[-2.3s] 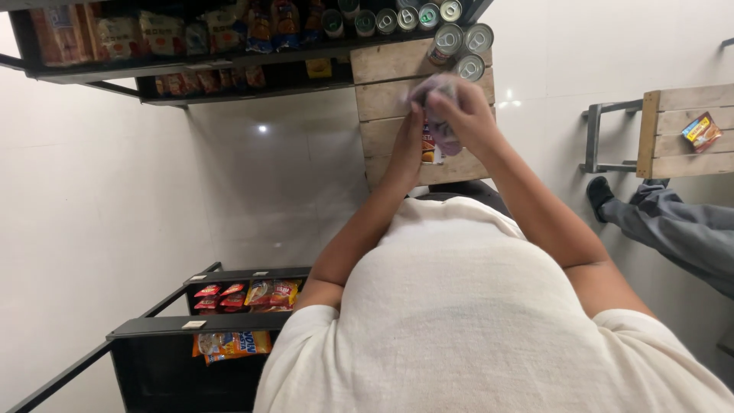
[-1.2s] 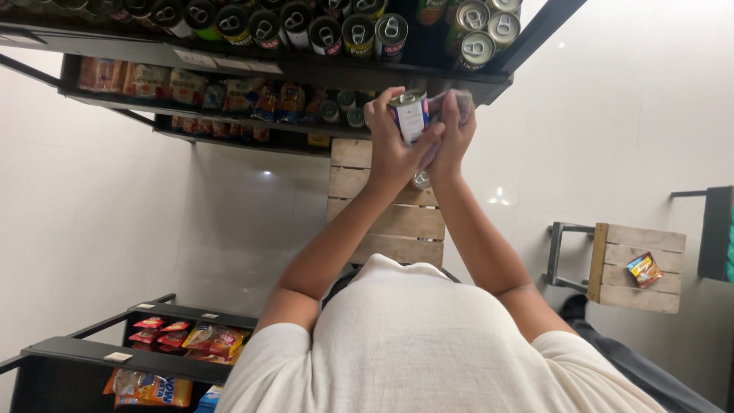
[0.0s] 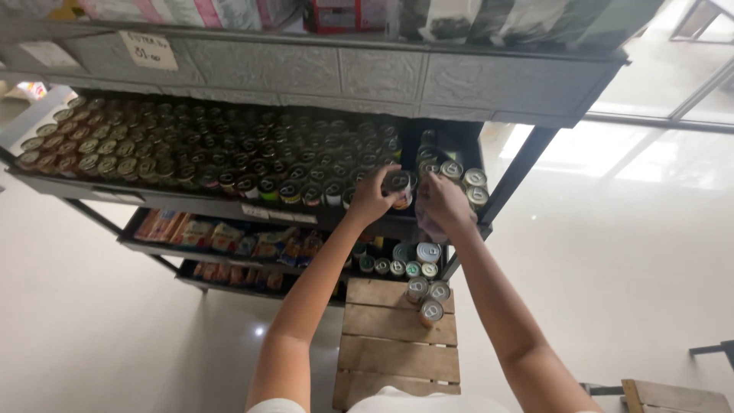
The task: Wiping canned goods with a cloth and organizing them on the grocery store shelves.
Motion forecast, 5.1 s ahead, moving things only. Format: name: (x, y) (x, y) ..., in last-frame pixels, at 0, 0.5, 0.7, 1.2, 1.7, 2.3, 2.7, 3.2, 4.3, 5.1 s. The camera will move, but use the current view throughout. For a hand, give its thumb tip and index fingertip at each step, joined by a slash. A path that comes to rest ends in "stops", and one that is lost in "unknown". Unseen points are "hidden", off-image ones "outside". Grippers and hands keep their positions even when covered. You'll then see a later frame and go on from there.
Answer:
purple cloth: (429, 218) (426, 237) (437, 271) (440, 305) (441, 288) (413, 298) (408, 295) (388, 294) (425, 285) (441, 265)
can with blue, green and white label: (416, 289) (416, 289) (416, 289) (416, 289) (405, 296) (404, 331) (401, 331) (384, 314) (400, 296) (411, 239)
left hand: (402, 192)/(401, 166) (403, 212)/(404, 199) (415, 277)/(417, 262) (414, 303)/(409, 277) (416, 309)/(407, 286) (403, 306)/(409, 309) (399, 302)/(409, 315) (371, 287)/(398, 294) (386, 284)/(399, 290) (399, 215)/(403, 225)
right hand: (419, 199)/(425, 185) (427, 214)/(425, 210) (452, 247)/(448, 246) (436, 286)/(437, 284) (445, 272)/(441, 269) (398, 279)/(401, 288) (405, 283)/(405, 291) (374, 336)/(383, 303) (431, 289)/(428, 264) (420, 230)/(417, 217)

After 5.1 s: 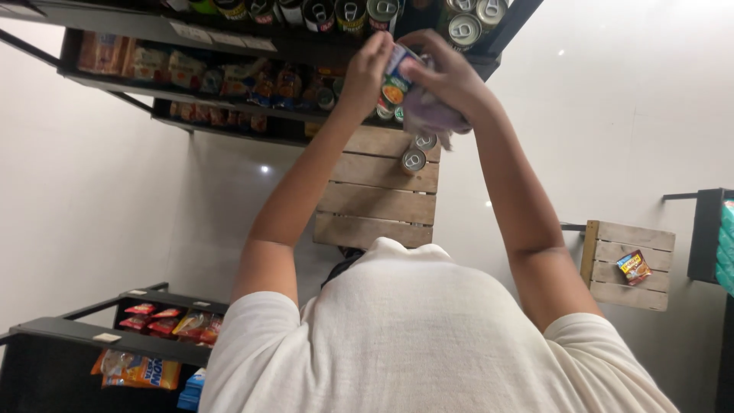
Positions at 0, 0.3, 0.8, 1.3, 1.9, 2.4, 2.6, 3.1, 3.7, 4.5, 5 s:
purple cloth: (434, 112) (428, 111) (429, 68) (415, 64) (416, 92) (421, 161) (426, 164) (412, 170) (420, 151) (379, 149) (386, 169)
can with blue, green and white label: (398, 76) (398, 76) (415, 21) (400, 19) (382, 13) (382, 13) (382, 13) (382, 13) hidden hidden hidden
can with orange and white label: (413, 162) (413, 162) (413, 162) (413, 162) (413, 162) (411, 164) (411, 165) (401, 186) (408, 192) (377, 181) (382, 191)
left hand: (383, 37)/(390, 54) (387, 26)/(380, 37) (389, 7)/outside outside (384, 72)/(392, 61) (416, 192)/(414, 152) (415, 177)/(417, 150) (402, 180)/(408, 161) (416, 176)/(422, 173) (364, 146)/(389, 147) (387, 166)/(398, 166)
right hand: (411, 62)/(409, 42) (401, 86)/(403, 43) (405, 35)/outside (387, 36)/(410, 5) (414, 62)/(431, 45) (418, 155)/(430, 139) (424, 154)/(432, 139) (405, 159)/(409, 151) (422, 147)/(423, 153) (365, 173)/(371, 170) (383, 147)/(382, 149)

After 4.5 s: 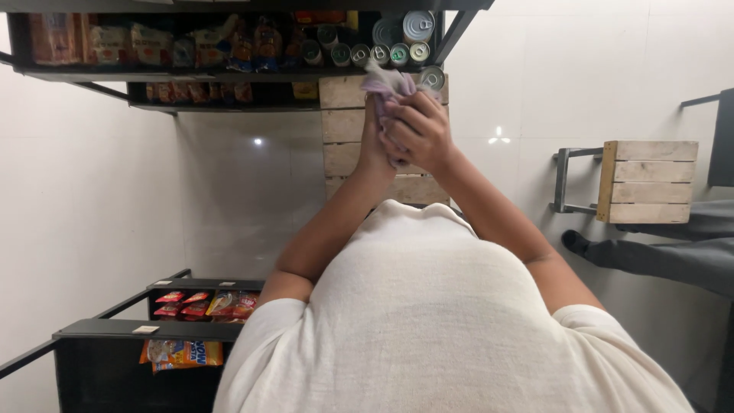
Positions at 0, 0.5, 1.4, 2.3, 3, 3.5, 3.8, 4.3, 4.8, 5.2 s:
purple cloth: (390, 98) (400, 119) (381, 133) stops
can with orange and white label: (390, 135) (390, 142) (329, 65) outside outside outside outside outside outside outside
left hand: (371, 97)/(400, 93) (398, 116)/(408, 114) (372, 74)/(344, 49) outside outside outside outside outside outside outside
right hand: (379, 128)/(385, 123) (395, 95)/(394, 97) (389, 47)/(385, 34) outside outside outside outside outside outside outside

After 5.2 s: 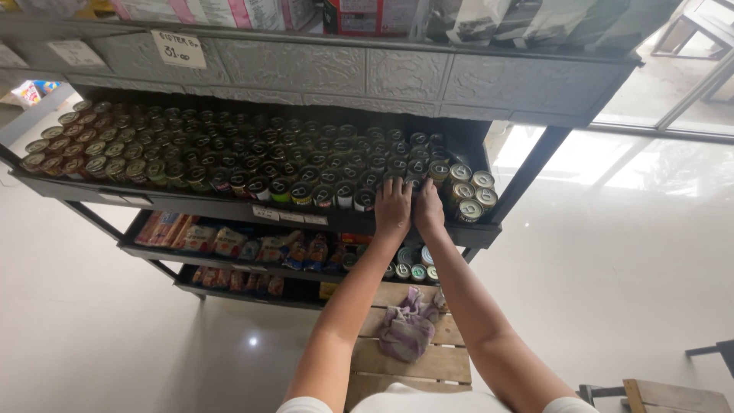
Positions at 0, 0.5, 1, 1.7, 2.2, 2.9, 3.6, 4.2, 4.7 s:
purple cloth: (408, 327) (408, 327) (409, 330) (489, 305) (450, 304) (444, 340) (420, 369) (393, 344) (447, 328)
can with yellow and red label: (445, 290) (445, 290) (445, 290) (451, 283) (442, 317) (428, 369) (393, 391) (404, 353) (413, 321)
left hand: (405, 193)/(408, 189) (413, 307)/(410, 293) (406, 336)/(400, 316) (462, 302)/(450, 279) (462, 331)/(452, 315) (438, 366)/(432, 356) (400, 368)/(405, 382) (375, 330)/(398, 333) (424, 321)/(413, 307)
right hand: (422, 199)/(430, 183) (422, 298)/(414, 283) (405, 370)/(412, 320) (494, 317)/(493, 294) (452, 301)/(451, 288) (435, 319)/(435, 319) (430, 341)/(427, 356) (376, 368)/(381, 349) (451, 312)/(445, 315)

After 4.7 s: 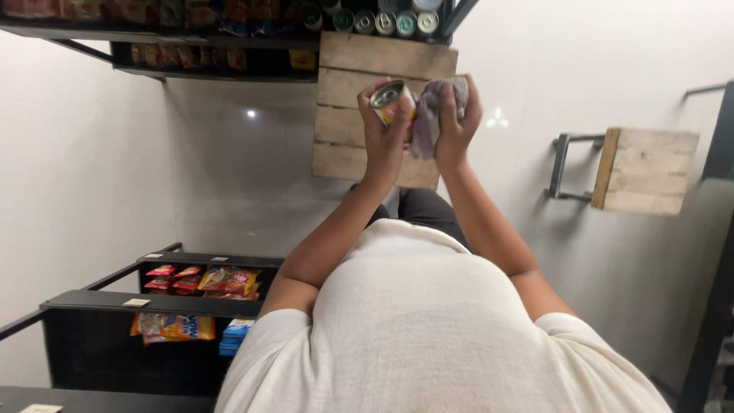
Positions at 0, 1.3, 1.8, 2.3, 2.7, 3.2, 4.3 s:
purple cloth: (436, 115) (468, 4) outside outside (400, 103) (416, 111) (426, 99)
can with yellow and red label: (392, 106) outside outside outside outside stops
left hand: (407, 105)/(394, 84) outside outside outside (390, 75)/(387, 69) (412, 75)/(412, 72) outside
right hand: (444, 91)/(437, 93) outside outside outside (386, 99)/(402, 65) (433, 82)/(421, 61) outside

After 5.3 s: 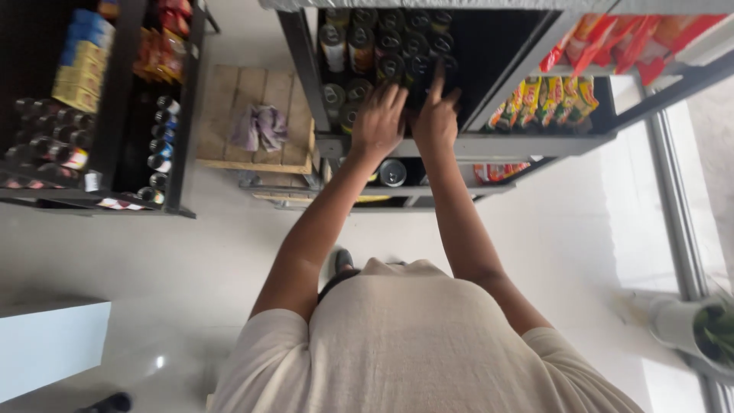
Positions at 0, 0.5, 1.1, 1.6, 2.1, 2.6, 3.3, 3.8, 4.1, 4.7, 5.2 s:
can with dark and yellow-green label: (445, 67) hidden hidden hidden hidden hidden (431, 54) (431, 54) (431, 54) (431, 54) (422, 79)
left hand: (397, 110)/(401, 95) (400, 98)/(395, 89) (394, 77)/(382, 77) (394, 80)/(380, 80) (398, 80)/(386, 81) (396, 95)/(385, 81) (394, 101)/(390, 71) (396, 99)/(387, 63) (397, 95)/(384, 61) (391, 96)/(387, 61) (403, 115)/(410, 84)
right hand: (413, 107)/(442, 65) (408, 111)/(444, 62) (402, 72)/(433, 35) (407, 102)/(441, 60) (417, 71)/(434, 64) (423, 83)/(434, 65) (413, 95)/(414, 64) (402, 97)/(407, 62) (407, 95)/(414, 65) (406, 101)/(399, 68) (413, 99)/(432, 58)

